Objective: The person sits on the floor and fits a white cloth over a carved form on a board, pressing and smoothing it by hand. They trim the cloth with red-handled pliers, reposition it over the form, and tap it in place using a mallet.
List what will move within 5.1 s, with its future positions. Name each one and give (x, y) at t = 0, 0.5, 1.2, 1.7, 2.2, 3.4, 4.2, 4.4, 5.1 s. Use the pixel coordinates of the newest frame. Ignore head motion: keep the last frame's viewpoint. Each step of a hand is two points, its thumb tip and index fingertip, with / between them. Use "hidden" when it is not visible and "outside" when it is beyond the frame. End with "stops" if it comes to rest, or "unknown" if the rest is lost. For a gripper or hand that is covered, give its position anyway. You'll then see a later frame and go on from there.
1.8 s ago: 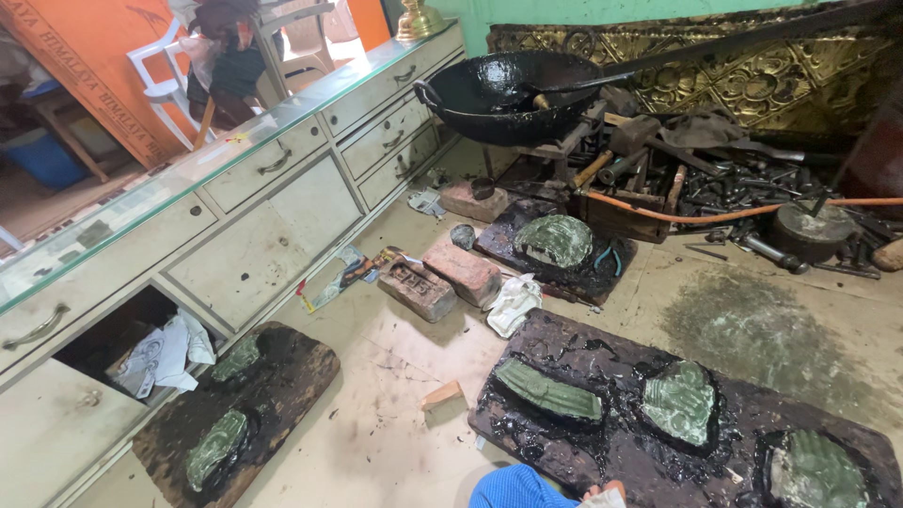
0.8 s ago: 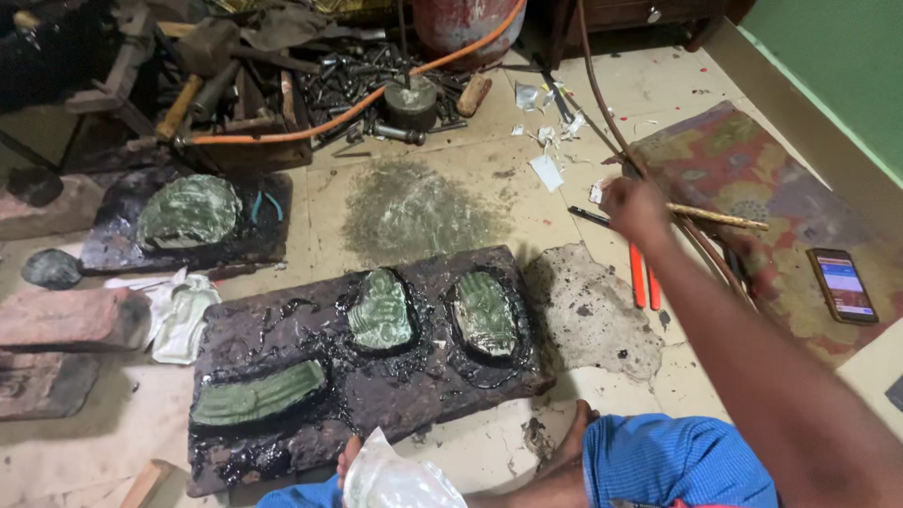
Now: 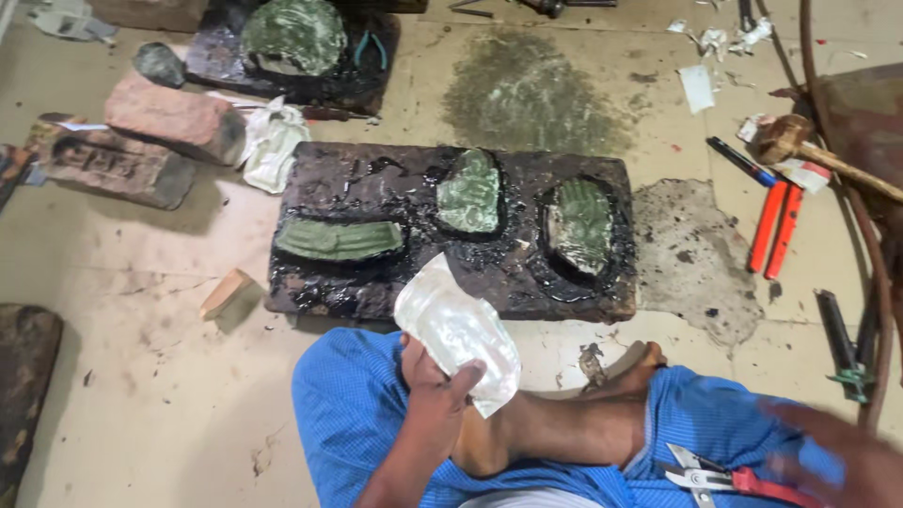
white embossed cloth-like sheet: (459, 333) (483, 345) (501, 374) (505, 367) (528, 359) (565, 418) (637, 292) (595, 194) (580, 213)
left hand: (477, 371)/(467, 337) (500, 381)/(494, 343) (525, 423)/(518, 369) (524, 434)/(484, 344) (523, 397)/(482, 343) (494, 408)/(491, 379) (476, 394)/(465, 349) (367, 351)/(326, 313) (372, 333)/(337, 292)
right hand: (778, 392)/(774, 356) (669, 468)/(677, 421) (587, 428)/(576, 406) (594, 429)/(576, 390) (610, 430)/(587, 427) (655, 390)/(629, 381) (618, 299)/(642, 260) (574, 227)/(626, 184) (568, 229)/(579, 201)

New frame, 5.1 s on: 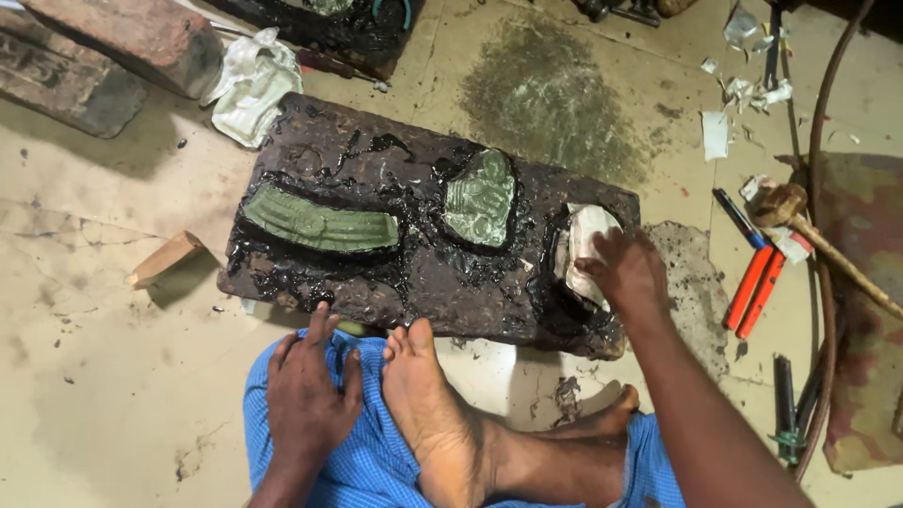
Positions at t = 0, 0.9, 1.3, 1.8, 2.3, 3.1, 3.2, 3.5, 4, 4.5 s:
small metal hammer with dark wooden handle: outside outside outside outside outside outside outside outside outside (628, 386)
left hand: (353, 355)/(320, 304) (356, 367)/(334, 319) (496, 347)/(515, 321) (583, 307)/(590, 298) (561, 303)/(587, 299) (613, 296)/(627, 247) (608, 295)/(623, 246) (601, 323)/(627, 250) (589, 320)/(622, 250) (587, 321)/(621, 249)
right hand: (575, 266)/(590, 238) outside/(652, 504) outside/(744, 499) outside/(742, 497) outside outside outside outside outside (587, 356)/(608, 334)

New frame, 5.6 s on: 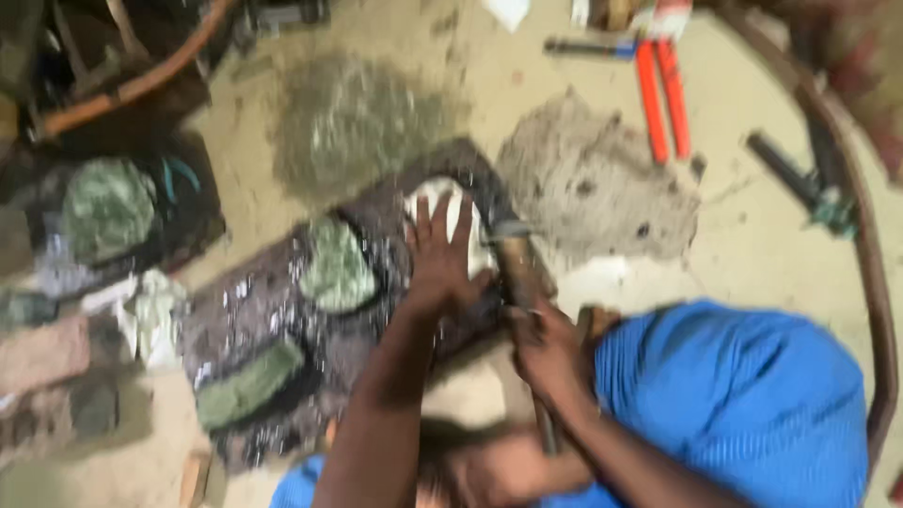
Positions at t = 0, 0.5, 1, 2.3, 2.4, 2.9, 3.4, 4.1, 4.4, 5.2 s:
small metal hammer with dark wooden handle: (529, 332) (553, 334) (539, 350) (517, 352) (522, 348) (566, 343) (565, 343) (546, 350) (541, 369) (557, 342)
left hand: (493, 275)/(464, 198) (492, 277)/(464, 197) (492, 279)/(467, 197) (494, 278)/(467, 196) (493, 279)/(469, 196) (501, 279)/(468, 197) (469, 275)/(463, 199) (469, 274)/(467, 200) stops
right hand: (518, 310)/(532, 268) (541, 310)/(550, 273) (531, 310)/(528, 280) (507, 317)/(511, 275) (512, 310)/(512, 277) (564, 296)/(553, 290) (549, 306)/(549, 290) (525, 344)/(539, 295) (522, 345)/(530, 294) (541, 314)/(542, 301)

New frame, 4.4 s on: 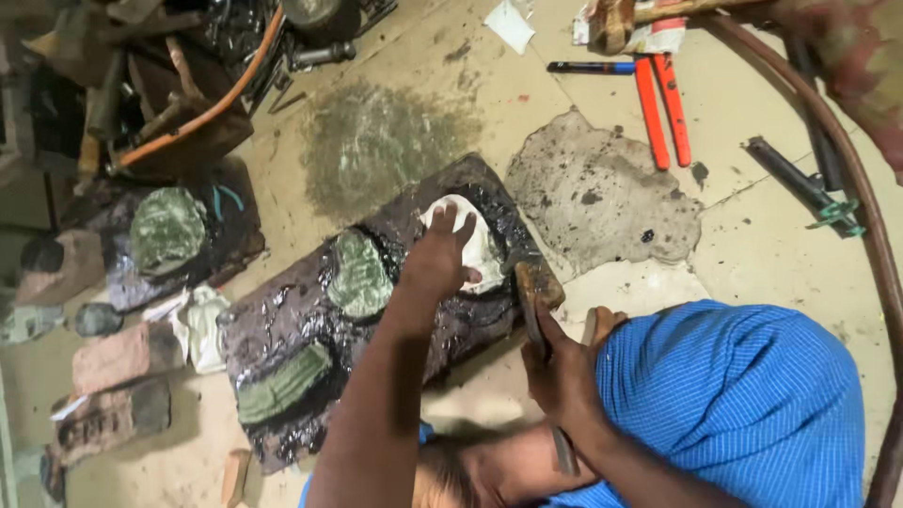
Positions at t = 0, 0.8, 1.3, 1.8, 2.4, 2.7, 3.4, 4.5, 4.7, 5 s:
white embossed cloth-like sheet: (467, 243) (470, 241) (462, 236) (462, 236) (456, 232) (460, 229) (454, 222) (455, 231) (449, 236) (455, 238)
small metal hammer with dark wooden handle: (543, 364) (561, 341) (568, 331) (543, 356) stops
left hand: (483, 278)/(477, 209) (484, 275)/(475, 205) (409, 345)/(371, 292) (328, 469)/(281, 453) (308, 472)/(279, 456) (311, 472)/(283, 455) (312, 472)/(287, 455) (316, 469)/(292, 453) stops
right hand: (527, 344)/(534, 295) (547, 316)/(549, 304) (552, 311)/(591, 269) (501, 310)/(504, 268) (437, 268)/(439, 191) (442, 261)/(444, 190) (447, 251)/(442, 186) (445, 241)/(452, 208) (438, 245)/(444, 215) (463, 227)/(474, 187)

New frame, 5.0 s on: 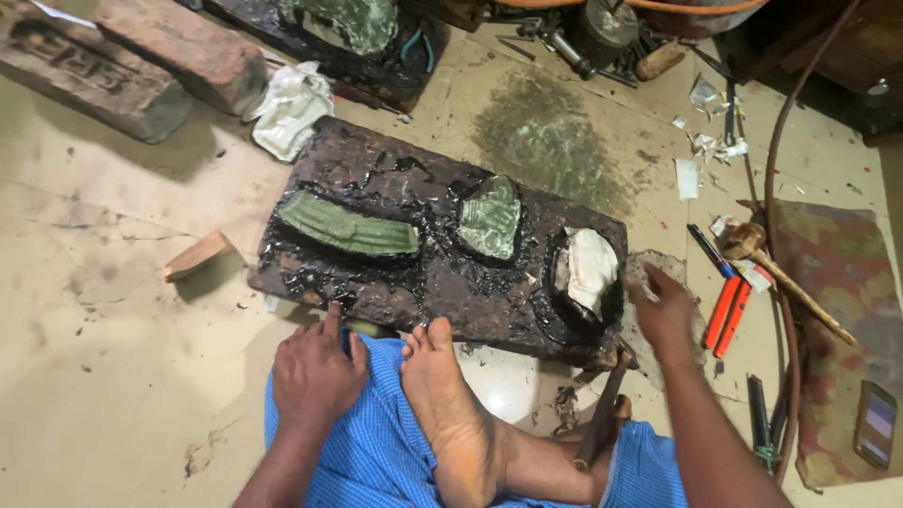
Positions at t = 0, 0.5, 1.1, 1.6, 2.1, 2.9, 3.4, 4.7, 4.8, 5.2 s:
white embossed cloth-like sheet: (591, 271) (591, 271) (591, 271) (591, 271) (591, 271) (591, 271) (591, 271) (657, 276) (661, 290) (643, 340)
small metal hammer with dark wooden handle: (605, 405) (605, 405) (605, 405) (605, 405) (605, 405) (697, 353) (672, 332) (685, 354) stops
right hand: (622, 276)/(643, 260) (625, 446)/(628, 444) (592, 463)/(587, 451) (605, 442)/(610, 441) (602, 419)/(604, 407) (691, 360)/(683, 342) (639, 333)/(659, 314) (689, 298)/(679, 284) (686, 326)/(681, 312) (670, 392)/(661, 372)

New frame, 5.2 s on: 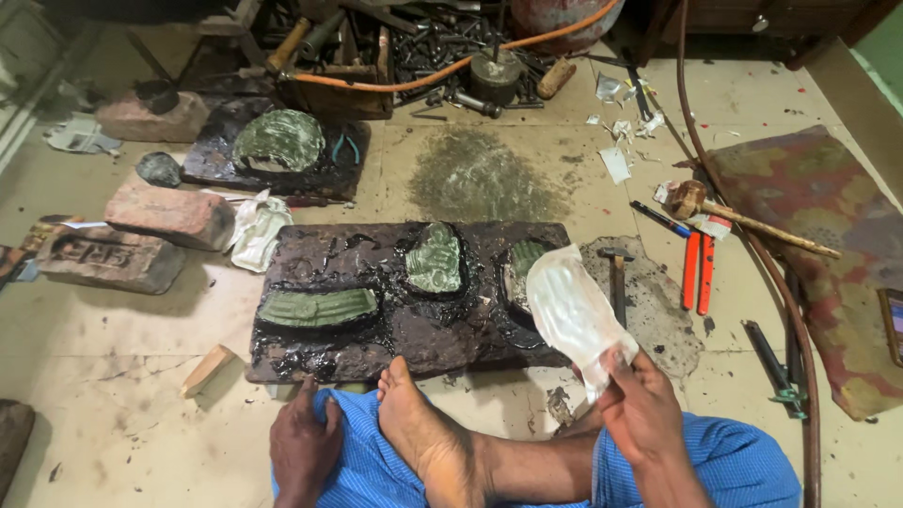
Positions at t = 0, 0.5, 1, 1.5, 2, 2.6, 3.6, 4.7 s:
white embossed cloth-like sheet: (578, 319) (540, 371) (485, 401) (519, 476) (516, 490) outside (486, 502) (494, 399)
left hand: (333, 399)/(312, 375) (471, 399)/(470, 358) (467, 414)/(469, 389) (481, 478)/(496, 456) (470, 498)/(492, 475) outside/(510, 506) outside (473, 435)/(447, 377)
right hand: (612, 358)/(604, 343) (568, 417)/(564, 390) (493, 495)/(491, 452) (553, 442)/(540, 438) (548, 461)/(537, 461) (544, 484)/(541, 496) (551, 503)/(542, 494) (542, 488)/(541, 469)

